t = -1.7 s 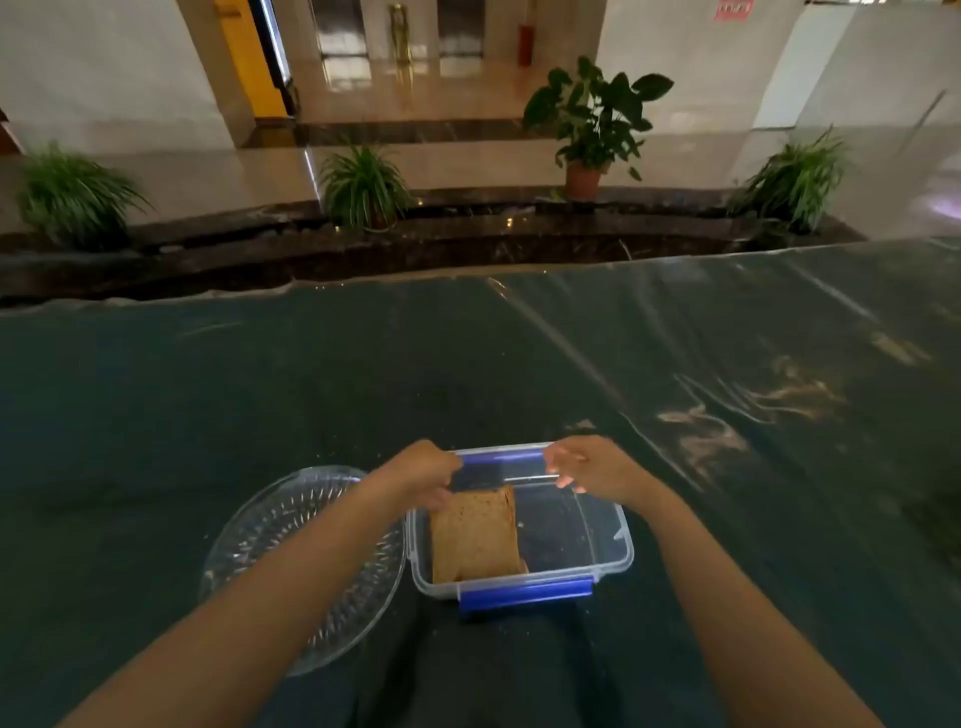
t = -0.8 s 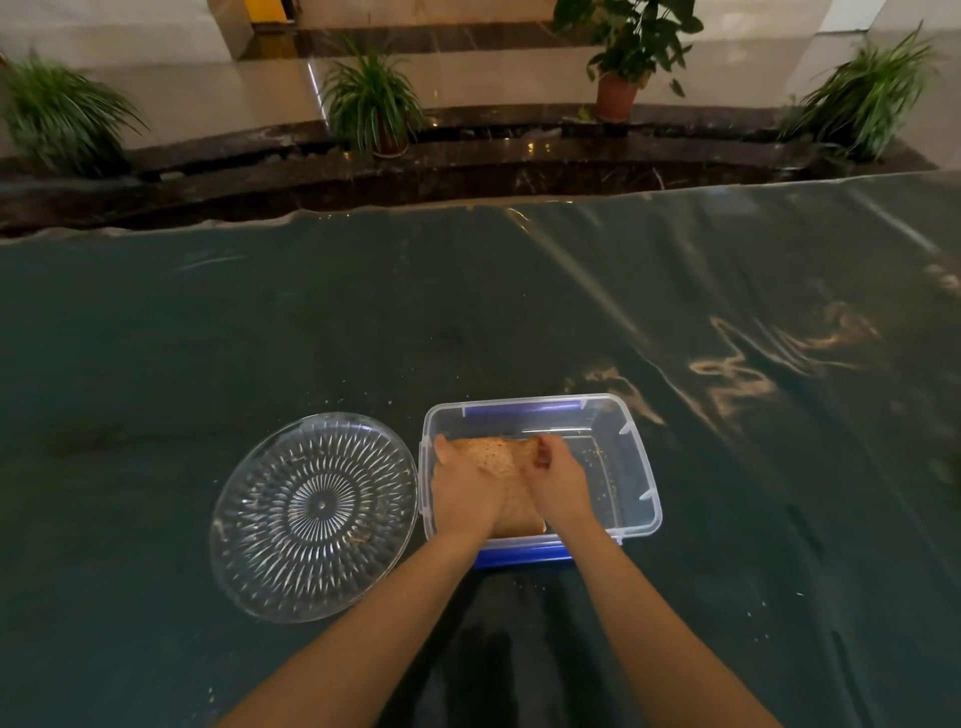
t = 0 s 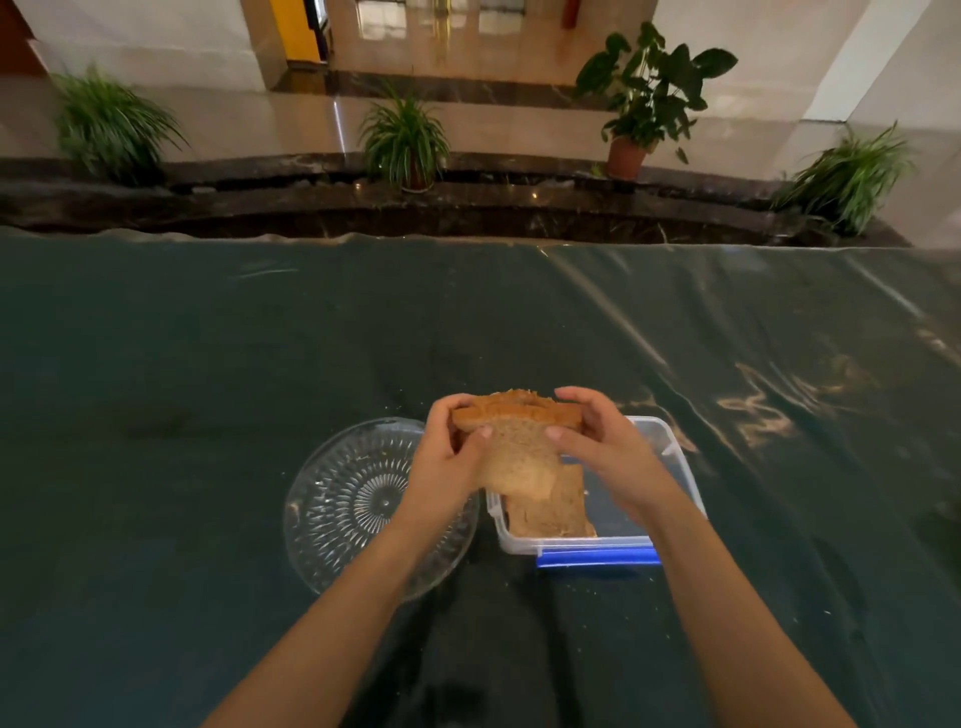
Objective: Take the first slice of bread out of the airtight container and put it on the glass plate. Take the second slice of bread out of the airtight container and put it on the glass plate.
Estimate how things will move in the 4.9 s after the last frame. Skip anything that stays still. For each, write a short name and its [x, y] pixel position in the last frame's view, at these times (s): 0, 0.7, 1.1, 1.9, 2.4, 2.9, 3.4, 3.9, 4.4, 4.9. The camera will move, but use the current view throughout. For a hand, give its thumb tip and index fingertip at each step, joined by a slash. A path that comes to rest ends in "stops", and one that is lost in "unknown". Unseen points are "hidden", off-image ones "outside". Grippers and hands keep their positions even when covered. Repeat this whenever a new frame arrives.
slice of brown bread: [517, 446] [372, 493] [382, 473] stops
slice of brown bread: [548, 509] [548, 509] [548, 509] [548, 509] [548, 509] [548, 509] [564, 497] [553, 439] [400, 465] [382, 471]
left hand: [487, 425]/[482, 399] [348, 463]/[338, 444] [349, 448]/[330, 430] [410, 406]/[418, 404] [542, 447]/[536, 451] [556, 474]/[538, 472] [534, 467]/[515, 464] [517, 405]/[498, 397] [352, 437]/[371, 449] [342, 445]/[344, 453]
right hand: [543, 430]/[550, 393] [396, 451]/[402, 436] [407, 435]/[420, 421] [495, 395]/[497, 390] [596, 447]/[591, 445] [581, 483]/[577, 480] [583, 476]/[585, 469] [580, 401]/[590, 389] [424, 421]/[438, 411] [407, 424]/[417, 422]

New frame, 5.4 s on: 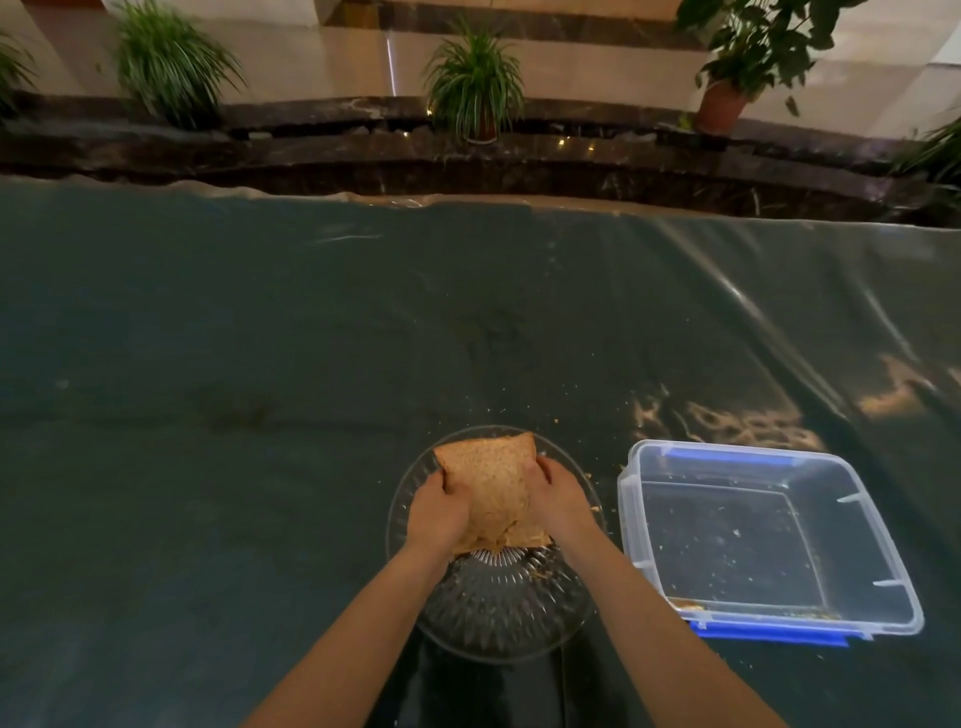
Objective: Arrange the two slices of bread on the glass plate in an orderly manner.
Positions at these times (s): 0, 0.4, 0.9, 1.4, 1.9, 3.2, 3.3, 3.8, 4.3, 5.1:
slice of brown bread: [493, 491] [495, 481] [495, 488] [497, 511] [497, 514] [500, 538] [497, 547] [496, 548] [495, 554] [499, 578]
left hand: [458, 481]/[444, 466] [466, 470]/[450, 450] [467, 478]/[453, 471] [469, 512]/[454, 513] [469, 514]/[452, 495] [467, 528]/[446, 490] [464, 538]/[441, 502] [462, 547]/[447, 504] [467, 555]/[449, 520] [465, 577]/[441, 542]
right hand: [528, 459]/[528, 456] [530, 454]/[526, 452] [522, 468]/[527, 466] [526, 493]/[532, 491] [521, 501]/[546, 478] [526, 533]/[547, 499] [524, 542]/[545, 505] [526, 545]/[545, 512] [526, 559]/[540, 526] [534, 574]/[553, 542]

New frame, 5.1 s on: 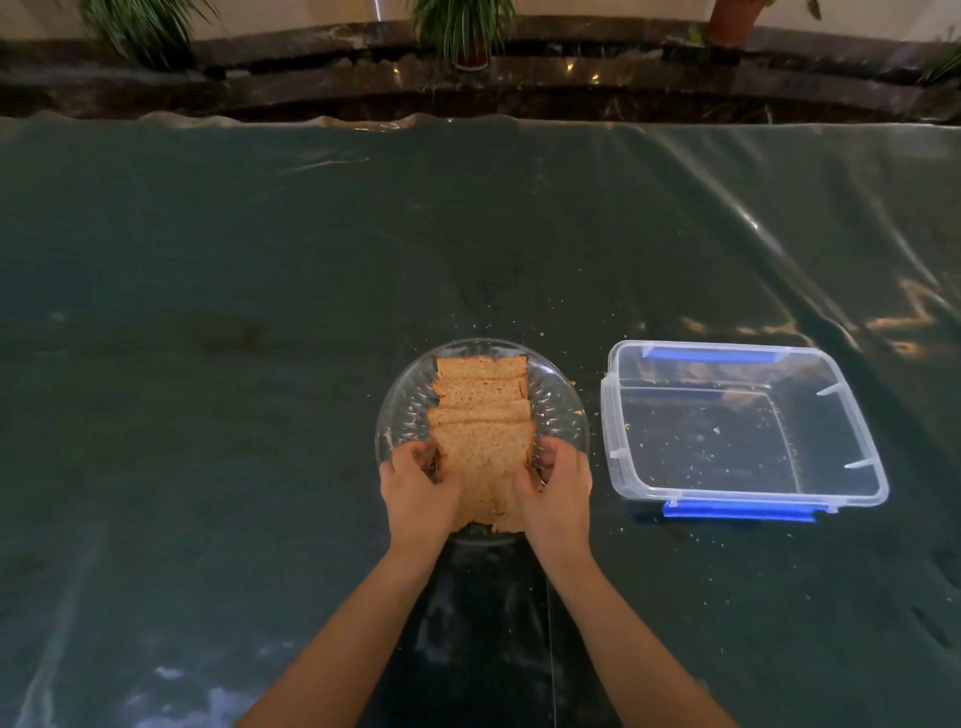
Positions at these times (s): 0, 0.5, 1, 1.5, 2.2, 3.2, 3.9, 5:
slice of brown bread: [483, 474] [482, 472] [484, 453] [482, 468] [484, 468] [484, 472] [484, 479] [490, 477]
left hand: [450, 472]/[428, 444] [452, 457]/[432, 427] [450, 448]/[418, 422] [450, 462]/[429, 435] [450, 459]/[428, 423] [455, 451]/[443, 425] [465, 447]/[441, 436] [462, 476]/[444, 441]
right hand: [515, 466]/[534, 439] [508, 457]/[529, 433] [513, 446]/[533, 425] [517, 456]/[526, 441] [515, 460]/[526, 443] [507, 453]/[528, 422] [502, 460]/[527, 429] [518, 464]/[527, 425]

